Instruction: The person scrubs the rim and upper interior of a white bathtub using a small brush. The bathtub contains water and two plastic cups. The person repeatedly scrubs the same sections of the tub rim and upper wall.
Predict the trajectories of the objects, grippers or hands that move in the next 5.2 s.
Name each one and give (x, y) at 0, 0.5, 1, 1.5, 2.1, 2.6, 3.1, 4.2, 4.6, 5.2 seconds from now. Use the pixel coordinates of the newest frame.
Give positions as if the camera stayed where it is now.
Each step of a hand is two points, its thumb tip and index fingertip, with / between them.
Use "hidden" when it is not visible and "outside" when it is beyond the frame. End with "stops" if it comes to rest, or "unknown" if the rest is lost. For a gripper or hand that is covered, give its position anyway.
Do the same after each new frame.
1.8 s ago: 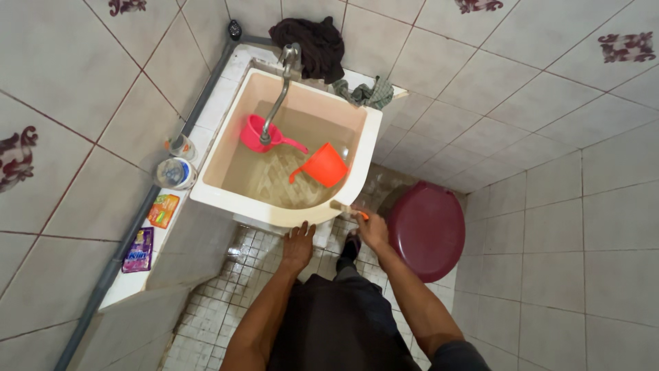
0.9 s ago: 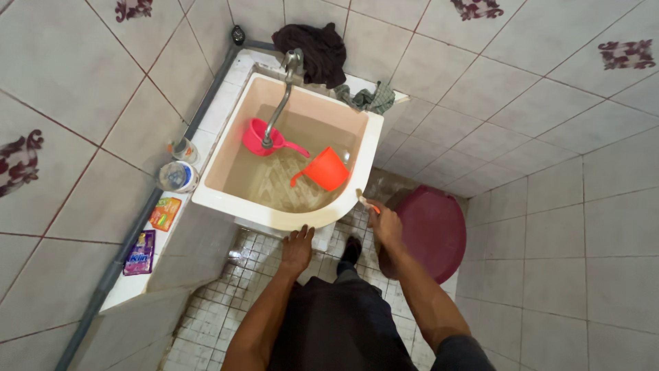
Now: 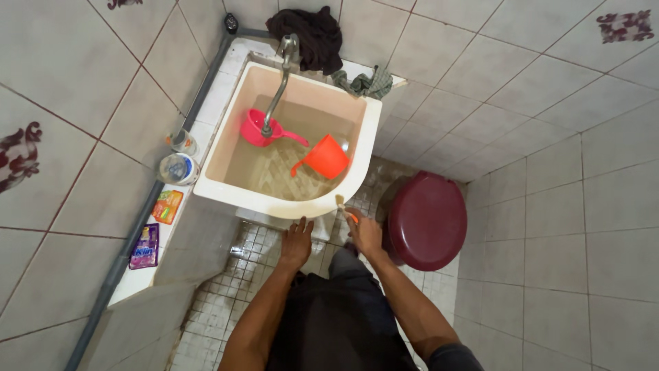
small brush with orange handle: (346, 210) (337, 217) (350, 208) (350, 212) (335, 222) (311, 226) (296, 228) (315, 216) (303, 219) (292, 221)
left hand: (305, 240)/(311, 221) (309, 241)/(313, 222) (311, 245)/(314, 224) (318, 246)/(318, 227) (314, 250)/(312, 229) (291, 249)/(292, 230) (280, 248)/(284, 228) (279, 239)/(283, 220) stops
right hand: (347, 216)/(347, 209) (339, 221)/(338, 214) (356, 212)/(353, 206) (352, 218)/(350, 209) (335, 228)/(333, 222) (310, 233)/(310, 226) (297, 231)/(296, 224) (314, 222)/(317, 215) (300, 226)/(303, 220) (289, 225)/(291, 220)

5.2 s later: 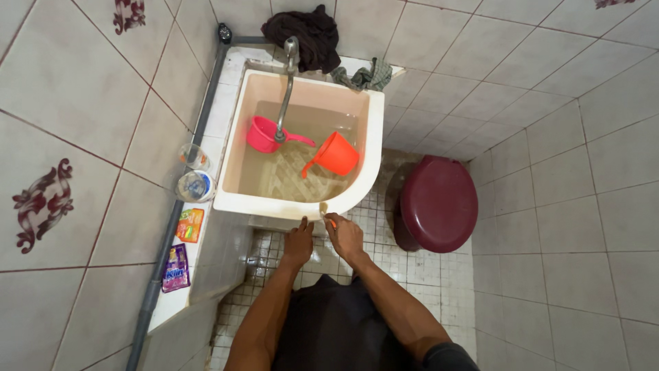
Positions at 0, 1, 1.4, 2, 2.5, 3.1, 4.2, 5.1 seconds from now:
small brush with orange handle: (327, 216) (363, 194) (374, 188) (347, 210) (329, 217) (312, 220) (281, 219) (257, 215)
left hand: (310, 240)/(311, 223) (309, 239)/(311, 223) (311, 239)/(313, 222) (310, 240)/(312, 224) (309, 239)/(311, 223) (295, 240)/(297, 224) (270, 239)/(273, 222) (252, 239)/(253, 219)
right hand: (326, 221)/(327, 216) (367, 197)/(365, 194) (373, 192)/(373, 187) (346, 216)/(346, 211) (330, 225)/(329, 218) (311, 226)/(311, 220) (279, 225)/(281, 220) (255, 221)/(257, 216)

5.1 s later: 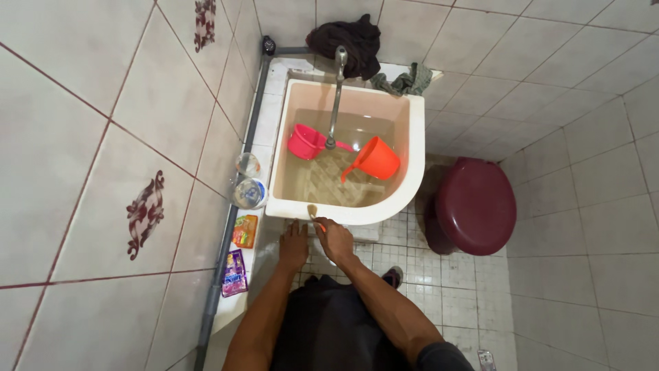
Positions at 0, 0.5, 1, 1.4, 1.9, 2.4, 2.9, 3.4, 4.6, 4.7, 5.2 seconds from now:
small brush with orange handle: (316, 220) (301, 217) (286, 214) (277, 211) (277, 219) (291, 222) (310, 221) (314, 223) (308, 217) (313, 217) (332, 219)
left hand: (304, 243)/(304, 223) (298, 236)/(294, 221) (290, 237)/(286, 223) (284, 238)/(280, 223) (285, 243)/(282, 226) (291, 245)/(288, 226) (293, 248)/(289, 228) (293, 251)/(290, 229) (302, 242)/(296, 226) (302, 244)/(298, 227) (303, 248)/(302, 229)
right hand: (315, 225)/(315, 220) (301, 223)/(301, 218) (287, 220)/(286, 214) (280, 221)/(277, 210) (281, 228)/(279, 219) (295, 228)/(293, 220) (313, 228)/(313, 221) (314, 227)/(314, 223) (311, 222)/(311, 216) (317, 222)/(316, 216) (336, 226)/(336, 218)

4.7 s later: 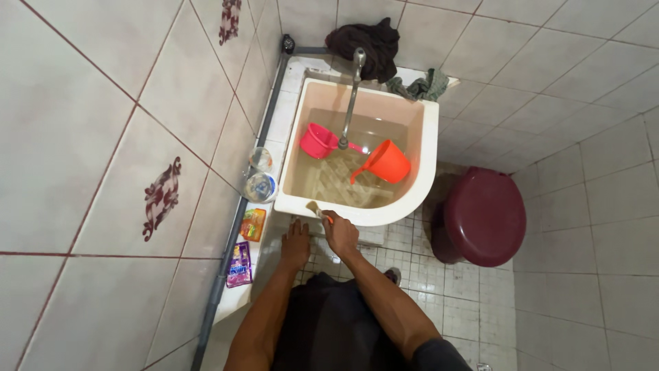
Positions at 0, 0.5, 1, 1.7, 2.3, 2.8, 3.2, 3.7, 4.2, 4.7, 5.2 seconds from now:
small brush with orange handle: (320, 213) (339, 216) (330, 219) (326, 222) (346, 225) (359, 227) (372, 228) (388, 224) (357, 223) (355, 222) (387, 223)
left hand: (308, 240)/(305, 222) (309, 243)/(309, 225) (309, 242)/(308, 224) (311, 245)/(310, 224) (318, 247)/(320, 228) (325, 243)/(327, 224) (327, 244)/(331, 225) (329, 242)/(332, 223) (325, 243)/(328, 224) (328, 245)/(331, 224) (332, 244)/(338, 224)
right hand: (324, 218)/(324, 213) (343, 223)/(343, 216) (328, 225)/(330, 221) (330, 230)/(330, 224) (350, 233)/(350, 227) (363, 234)/(364, 228) (377, 235)/(376, 230) (388, 234)/(391, 227) (355, 228)/(357, 223) (356, 230)/(356, 222) (389, 228)/(387, 222)

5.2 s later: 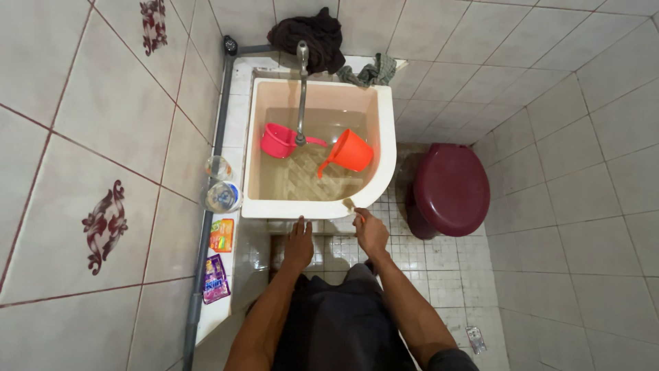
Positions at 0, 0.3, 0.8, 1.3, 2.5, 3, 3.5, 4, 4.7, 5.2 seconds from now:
small brush with orange handle: (355, 211) (353, 213) (334, 220) (349, 220) (341, 226) (356, 220) (374, 213) (383, 206) (365, 216) (369, 211)
left hand: (307, 241)/(309, 221) (309, 242)/(309, 222) (311, 241)/(311, 221) (312, 241)/(312, 221) (312, 239)/(314, 220) (317, 239)/(318, 220) (328, 235)/(328, 215) (332, 231)/(332, 212) stops
right hand: (358, 216)/(355, 210) (350, 217)/(350, 211) (328, 224)/(328, 223) (351, 225)/(348, 222) (339, 232)/(337, 227) (358, 224)/(356, 221) (378, 217)/(375, 214) (384, 210)/(381, 206) (363, 220)/(360, 217) (372, 213)/(367, 213)

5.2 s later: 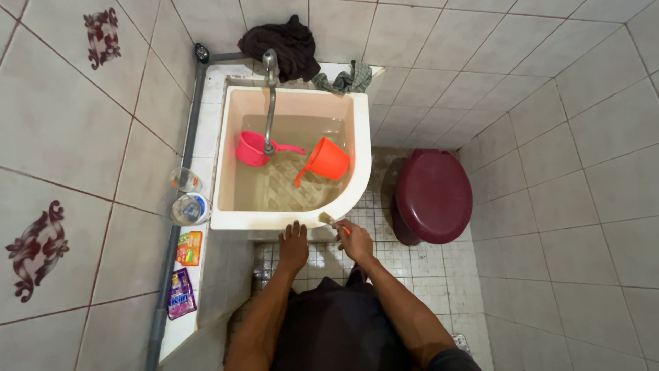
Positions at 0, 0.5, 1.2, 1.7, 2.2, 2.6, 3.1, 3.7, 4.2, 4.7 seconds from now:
small brush with orange handle: (336, 225) (352, 212) (342, 212) (326, 219) (345, 216) (357, 205) (362, 200) (353, 210) (365, 194) (368, 188)
left hand: (303, 243)/(303, 224) (303, 240)/(302, 222) (303, 241)/(302, 223) (303, 242)/(302, 223) (316, 239)/(316, 221) (323, 238)/(323, 218) stops
right hand: (338, 227)/(334, 226) (355, 215)/(351, 214) (340, 217)/(338, 215) (322, 225)/(321, 223) (349, 219)/(344, 217) (360, 209)/(355, 208) (361, 205)/(359, 202) (355, 214)/(352, 212) (367, 196)/(362, 195) (371, 192)/(366, 190)

